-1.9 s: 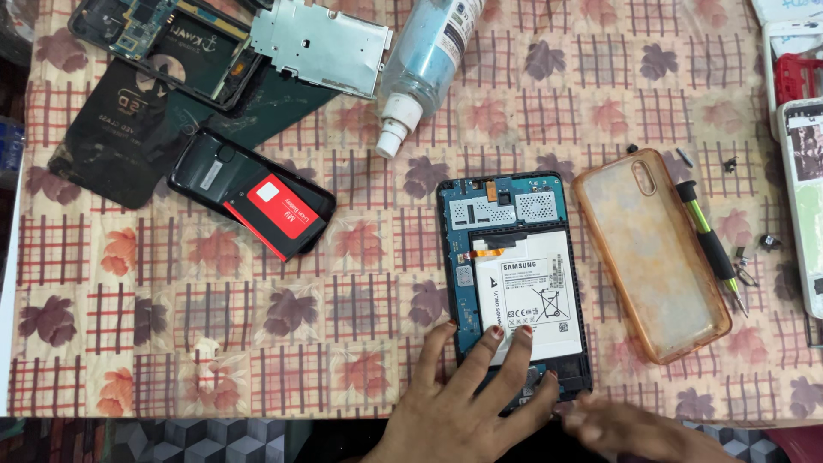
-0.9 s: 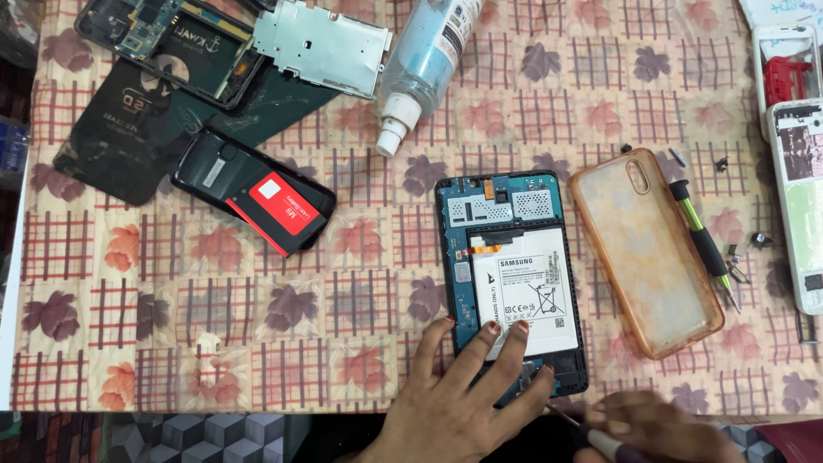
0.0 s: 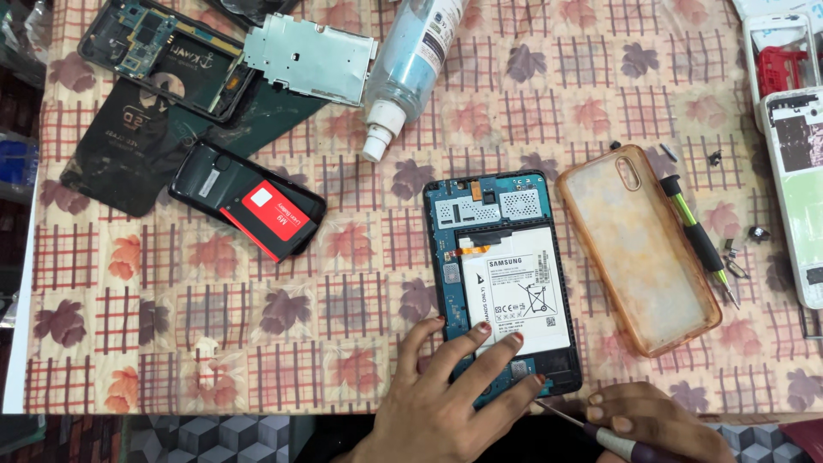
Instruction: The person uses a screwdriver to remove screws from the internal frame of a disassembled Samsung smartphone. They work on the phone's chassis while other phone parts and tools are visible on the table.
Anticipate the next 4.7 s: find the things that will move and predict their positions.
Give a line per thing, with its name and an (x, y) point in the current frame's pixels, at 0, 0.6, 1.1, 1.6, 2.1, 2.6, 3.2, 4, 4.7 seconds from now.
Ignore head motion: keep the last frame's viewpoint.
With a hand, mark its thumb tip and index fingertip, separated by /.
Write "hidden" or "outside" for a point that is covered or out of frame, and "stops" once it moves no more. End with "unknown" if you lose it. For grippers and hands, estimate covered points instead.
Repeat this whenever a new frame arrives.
purple and white screwdriver: (633, 450) (631, 452) (631, 453) (632, 453) (633, 447) (631, 441) (614, 433) (613, 425) (639, 402)
left hand: (522, 410)/(525, 384) (523, 409)/(519, 385) (523, 413)/(516, 376) (524, 418)/(514, 367) (481, 425)/(476, 348) (472, 425)/(465, 338) (472, 428)/(455, 335) (473, 430)/(447, 317) (459, 392)/(447, 331)
right hand: (641, 444)/(625, 424) (624, 449)/(617, 423) (633, 449)/(616, 423) (641, 453)/(621, 424) (630, 447)/(627, 421) (641, 445)/(630, 418) (608, 425)/(621, 405) (615, 411)/(611, 396) (625, 395)/(623, 370)

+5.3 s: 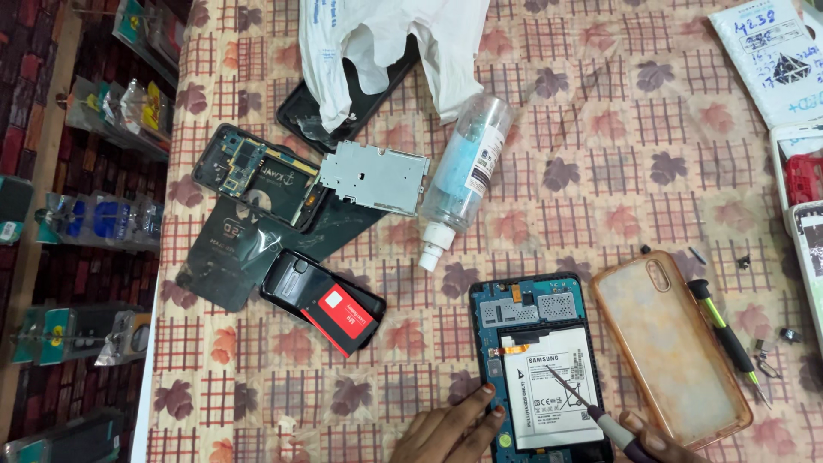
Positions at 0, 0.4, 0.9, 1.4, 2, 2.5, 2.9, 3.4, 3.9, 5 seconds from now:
purple and white screwdriver: (630, 444) (653, 433) (714, 346) (698, 333) (689, 313) (647, 317) (613, 291) (612, 291) (611, 291) (608, 277)
left hand: (487, 436)/(494, 413) (485, 433)/(493, 412) (488, 429)/(495, 414) (498, 360)/(499, 317) (503, 331)/(508, 272) (498, 343)/(502, 272) (493, 346)/(496, 273) (491, 345)/(496, 274) (491, 346)/(494, 274) (488, 415)/(490, 358)
right hand: (642, 424)/(618, 415) (665, 421)/(639, 408) (749, 365)/(741, 325) (724, 362)/(728, 335) (711, 332)/(758, 330) (664, 334)/(725, 315) (629, 306)/(689, 287) (625, 304)/(685, 282) (624, 305)/(684, 282) (607, 298)/(657, 269)

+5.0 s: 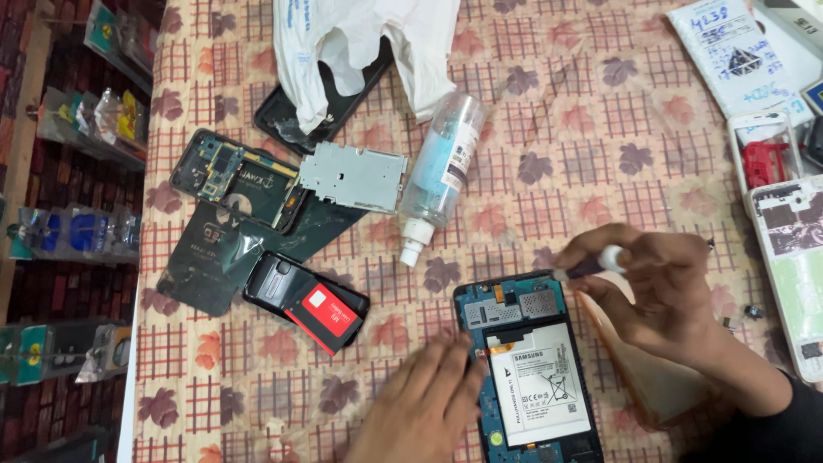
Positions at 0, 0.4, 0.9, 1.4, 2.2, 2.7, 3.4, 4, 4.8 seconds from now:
purple and white screwdriver: (581, 268) (580, 279) (574, 284) (577, 282) (582, 268) (592, 266) (580, 269) (574, 278) (567, 283)
left hand: (475, 410)/(474, 354) (512, 445)/(491, 377) (524, 441)/(511, 369) (525, 441)/(512, 367) (516, 434)/(510, 368) (513, 433)/(507, 371) (506, 433)/(503, 372) (504, 435)/(507, 390) (505, 442)/(506, 398)
right hand: (582, 288)/(626, 258) (583, 303)/(617, 267) (576, 305)/(615, 280) (574, 309)/(618, 270) (585, 291)/(635, 252) (597, 282)/(657, 242) (583, 284)/(636, 256) (574, 283)/(626, 263) (566, 291)/(607, 267)

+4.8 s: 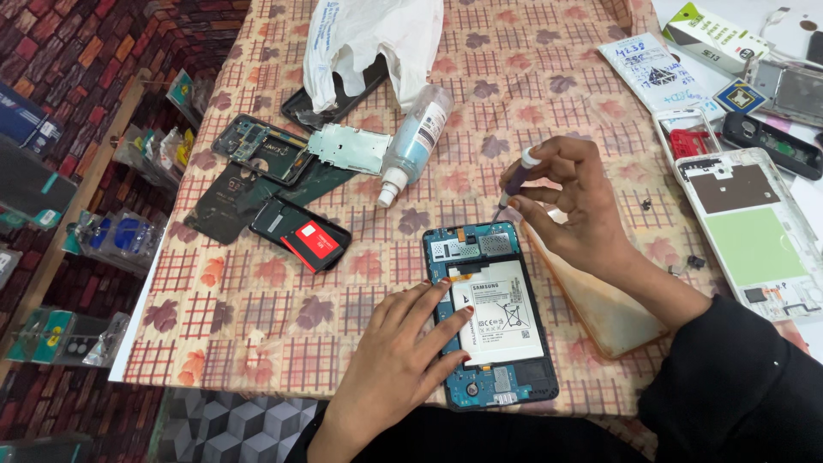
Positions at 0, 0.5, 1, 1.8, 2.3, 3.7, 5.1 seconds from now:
purple and white screwdriver: (513, 185) (512, 185) (514, 183) (505, 185) (513, 179) (562, 147) (576, 137)
left hand: (465, 357)/(466, 309) (465, 357)/(465, 308) (465, 356)/(464, 308) (463, 356)/(463, 308) (465, 355)/(465, 306) (483, 225)/(484, 217) (550, 235)/(555, 216)
right hand: (517, 203)/(539, 155) (515, 202)/(539, 154) (517, 198)/(544, 149) (505, 204)/(525, 156) (514, 194)/(538, 147) (556, 161)/(605, 108) (572, 150)/(627, 101)

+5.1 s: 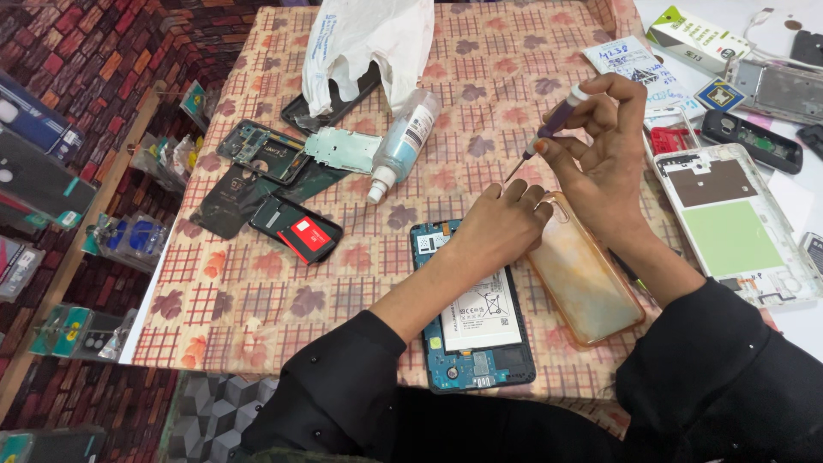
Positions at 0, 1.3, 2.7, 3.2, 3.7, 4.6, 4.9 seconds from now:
purple and white screwdriver: (544, 134) (433, 182) (423, 186) (425, 189) (421, 187) stops
left hand: (531, 230)/(536, 212) (419, 300)/(412, 253) outside/(491, 454) (447, 327)/(420, 266) (446, 306)/(411, 251) (444, 299)/(411, 245) (445, 299)/(412, 246)
right hand: (542, 146)/(587, 99) (427, 190)/(446, 144) (427, 189)/(431, 153) (420, 200)/(431, 152) stops

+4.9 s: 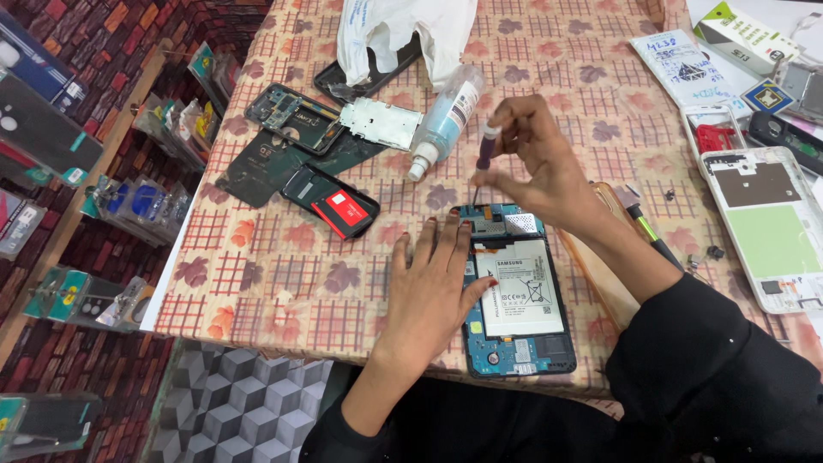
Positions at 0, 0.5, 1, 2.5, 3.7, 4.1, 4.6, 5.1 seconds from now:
purple and white screwdriver: (484, 159) (483, 158) (487, 153) (615, 77) (486, 159) (484, 161) (471, 160) (471, 160)
left hand: (493, 280)/(462, 225) (490, 277)/(463, 224) (465, 247)/(458, 217) (593, 222)/(598, 203) (473, 277)/(457, 229) (472, 277)/(456, 229) (470, 274)/(455, 227) (467, 272)/(455, 226)
right hand: (483, 176)/(495, 126) (482, 177)/(492, 123) (480, 180)/(496, 113) (587, 103)/(672, 28) (477, 175)/(508, 122) (474, 176)/(503, 123) (459, 176)/(484, 119) (459, 179)/(474, 120)

